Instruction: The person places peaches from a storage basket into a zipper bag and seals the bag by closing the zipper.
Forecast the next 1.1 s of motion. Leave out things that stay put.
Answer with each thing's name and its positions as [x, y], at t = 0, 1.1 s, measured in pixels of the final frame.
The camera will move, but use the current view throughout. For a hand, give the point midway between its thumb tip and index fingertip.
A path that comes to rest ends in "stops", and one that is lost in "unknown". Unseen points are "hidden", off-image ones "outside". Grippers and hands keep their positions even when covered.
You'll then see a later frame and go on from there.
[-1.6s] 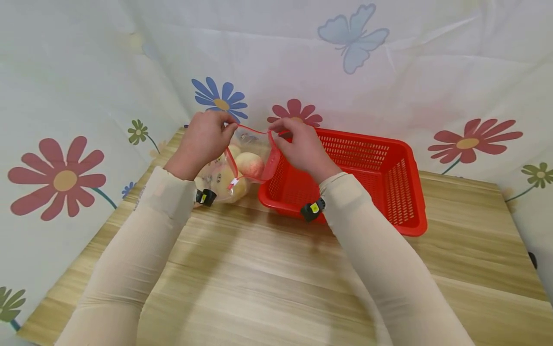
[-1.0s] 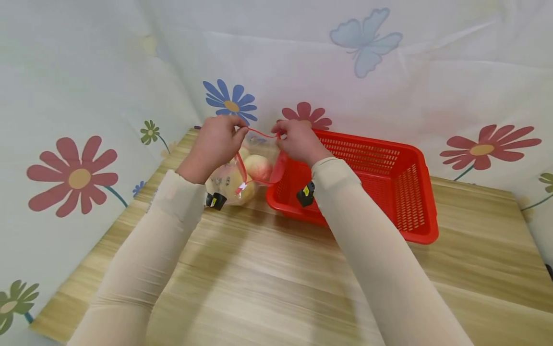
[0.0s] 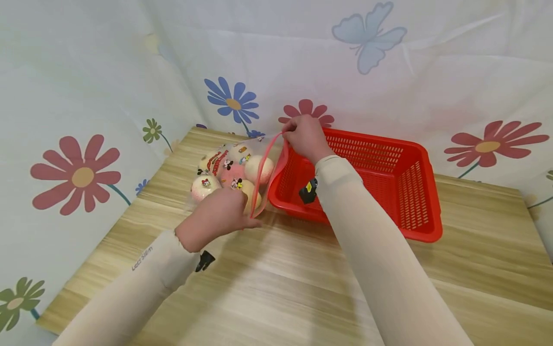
clear cartoon-printed zipper bag with red zipper: [237, 174] [228, 166]
left hand: [246, 219] [179, 176]
right hand: [276, 134] [265, 124]

